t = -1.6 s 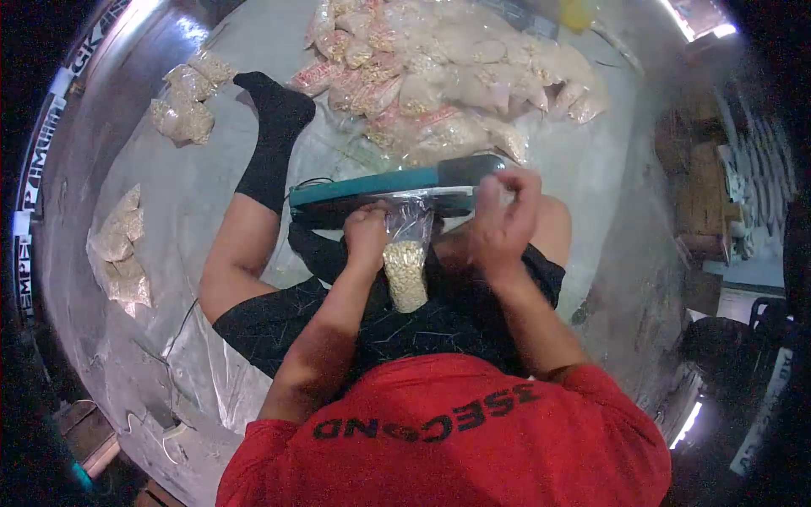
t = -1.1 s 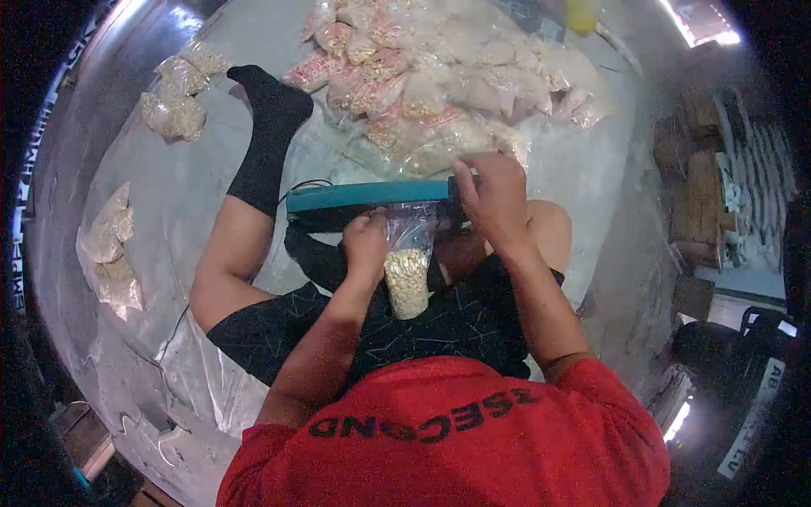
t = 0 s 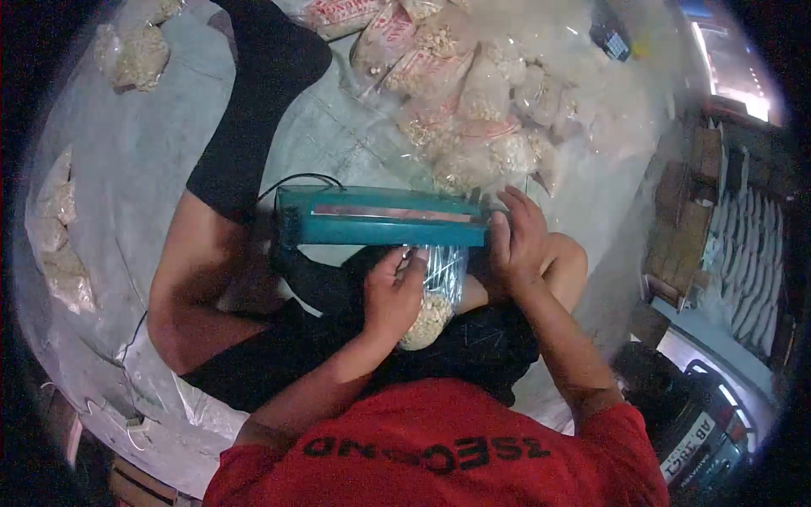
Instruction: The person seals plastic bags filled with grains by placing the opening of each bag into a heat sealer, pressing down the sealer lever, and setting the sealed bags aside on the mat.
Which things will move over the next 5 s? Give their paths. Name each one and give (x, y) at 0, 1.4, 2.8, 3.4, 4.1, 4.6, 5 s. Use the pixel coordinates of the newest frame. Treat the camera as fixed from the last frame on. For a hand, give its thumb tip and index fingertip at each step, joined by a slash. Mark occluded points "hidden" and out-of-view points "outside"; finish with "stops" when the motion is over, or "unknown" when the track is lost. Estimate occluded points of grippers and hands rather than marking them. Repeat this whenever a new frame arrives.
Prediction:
teal heat sealer: (387, 219) (416, 221) stops
clear bag of grains: (431, 304) (410, 260) (91, 99) stops
clear bag of grains: (661, 198) (661, 198) (651, 167) (679, 326) outside outside (503, 464)
left hand: (422, 254)/(423, 252) (423, 250)/(430, 249) (227, 259)/(193, 241) (588, 396)/(610, 375) (446, 447)/(443, 433) (444, 427)/(443, 416) (464, 379)/(454, 359)
right hand: (496, 216)/(506, 194) (492, 350)/(556, 325) (624, 173)/(628, 166) (700, 306)/(705, 298) (492, 417)/(492, 405) (510, 405)/(510, 397) (516, 350)/(503, 338)

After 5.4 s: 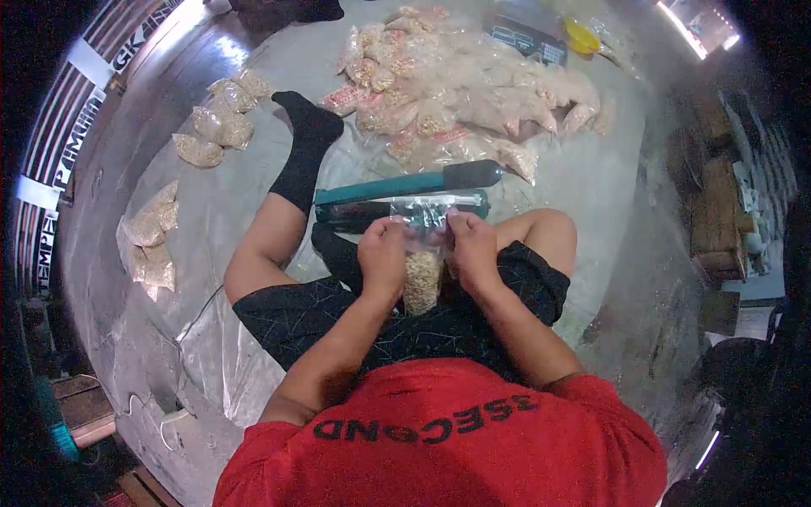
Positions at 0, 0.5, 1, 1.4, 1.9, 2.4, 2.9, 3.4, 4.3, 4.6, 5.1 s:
teal heat sealer: (403, 199) (403, 199) (403, 199) (395, 205) (398, 208) (395, 215) (398, 211) (401, 204) stops
clear bag of grains: (422, 269) (419, 266) (421, 268) (422, 271) (427, 270) (424, 252) (430, 274) (428, 271) (444, 273) (350, 259) (185, 138)
left hand: (399, 220)/(405, 220) (395, 209)/(406, 212) (397, 207)/(404, 211) (397, 208)/(401, 217) (396, 211)/(402, 216) (395, 209)/(401, 206) (397, 208)/(402, 212) (398, 206)/(403, 215) (397, 249)/(413, 256) (261, 269)/(303, 240) (178, 121)/(171, 122)
right hand: (450, 212)/(439, 223) (439, 201)/(438, 210) (493, 196)/(502, 192) (450, 186)/(458, 171) (438, 199)/(455, 170) (432, 216)/(454, 171) (434, 218)/(455, 170) (436, 215)/(458, 169) (419, 330)/(404, 299) (366, 320)/(370, 320) (536, 191)/(539, 196)

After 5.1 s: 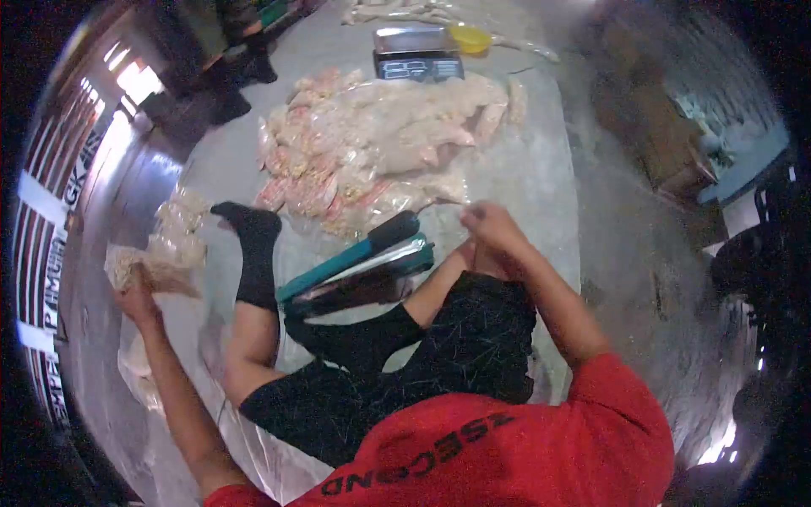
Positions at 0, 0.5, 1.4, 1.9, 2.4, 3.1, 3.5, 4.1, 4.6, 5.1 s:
teal heat sealer: (357, 269) (357, 269) (357, 269) (357, 269) (357, 269) (357, 269) (357, 269) (357, 269) (357, 269) (341, 275)
clear bag of grains: (150, 270) (170, 252) stops
clear bag of grains: (488, 123) (488, 119) (511, 131) (378, 369) (375, 351) (380, 338) (386, 329) (385, 324) stops
left hand: (136, 265)/(131, 265) (258, 334)/(243, 326) (447, 305)/(428, 270) (355, 354)/(354, 351) (336, 328)/(340, 324) (339, 307)/(346, 306) (348, 285)/(355, 284) stops
right hand: (461, 217)/(467, 219) (499, 122)/(505, 135) (534, 94)/(525, 98) (382, 335)/(379, 307) (390, 302)/(387, 304) (389, 284)/(391, 292) (383, 271)/(383, 272) (378, 260)/(380, 270) (404, 250)/(411, 250) (381, 236)/(382, 222)

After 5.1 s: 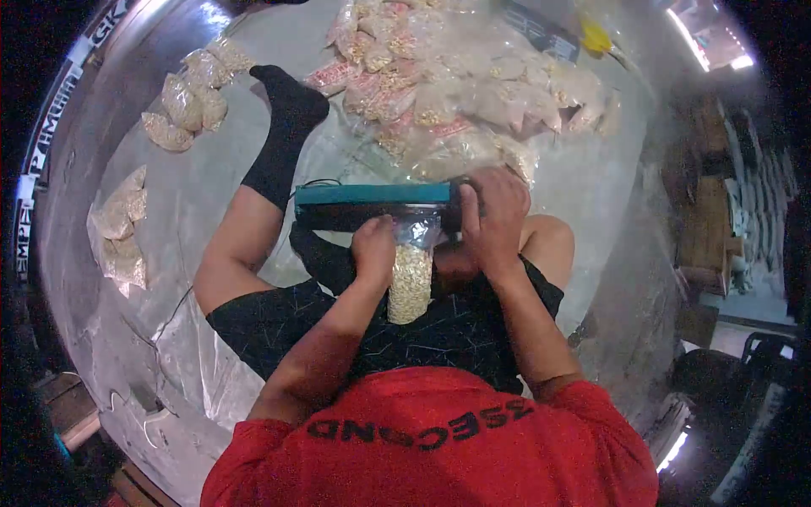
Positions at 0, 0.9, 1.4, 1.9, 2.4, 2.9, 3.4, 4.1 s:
clear bag of grains: (411, 275) (450, 304) (448, 304) (426, 282) (421, 260) (349, 266) (136, 125) (199, 94)
clear bag of grains: (610, 117) (610, 117) (610, 117) (610, 117) (610, 117) (610, 117) (610, 117) (629, 116)
left hand: (390, 218)/(397, 222) (388, 218)/(396, 217) (386, 217)/(397, 217) (389, 219)/(397, 220) (397, 222)/(404, 227) (255, 285)/(307, 258) (143, 112)/(135, 104) (476, 282)/(488, 270)
right hand: (467, 189)/(475, 174) (434, 231)/(461, 176) (433, 236)/(458, 170) (435, 243)/(465, 178) (448, 279)/(495, 241) (364, 367)/(370, 344) (571, 179)/(570, 180) (652, 121)/(653, 123)

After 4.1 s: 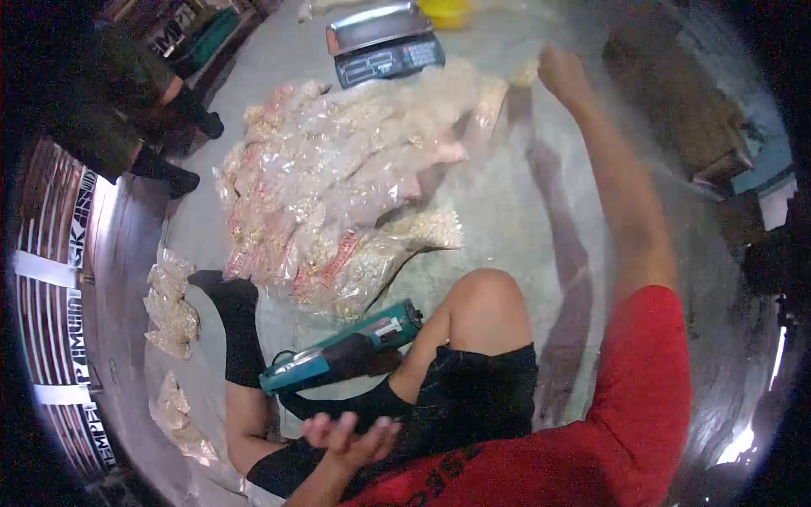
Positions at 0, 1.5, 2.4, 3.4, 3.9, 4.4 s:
teal heat sealer: (342, 351) (342, 351) (342, 351) (298, 391) (317, 364) (322, 359)
clear bag of grains: (525, 75) (372, 434) (392, 388) (403, 380) (413, 387) (418, 400)
left hand: (391, 428)/(386, 424) (307, 473)/(315, 461) (325, 377)/(335, 376) stops
right hand: (545, 63)/(549, 63) (345, 448)/(343, 439) (360, 354)/(367, 355) (304, 368)/(308, 350) (339, 340)/(349, 323) (364, 377)/(346, 313)

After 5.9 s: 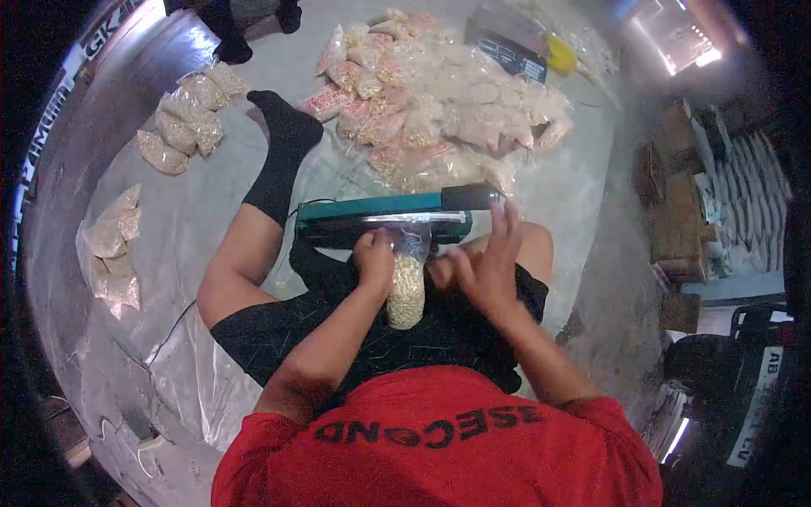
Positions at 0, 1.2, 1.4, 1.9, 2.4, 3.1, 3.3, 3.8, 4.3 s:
clear bag of grains: (407, 283) (140, 131) (178, 124) stops
clear bag of grains: (553, 133) (553, 133) (553, 133) (561, 124) (434, 289) (403, 300) (401, 297) (401, 296) (396, 287)
left hand: (383, 229)/(391, 235) (144, 111)/(128, 102) (191, 153)/(180, 141) (416, 261)/(401, 252) (469, 334)/(477, 299) (398, 295)/(396, 294) (404, 289)/(396, 288) (400, 274)/(393, 271) (390, 236)/(395, 239)
right hand: (456, 249)/(494, 206) (546, 169)/(537, 170) (566, 138)/(565, 140) (602, 92)/(605, 89) (493, 269)/(490, 262) (467, 280)/(458, 278) (470, 278)/(459, 274) (460, 271)/(452, 270) (441, 230)/(429, 236)

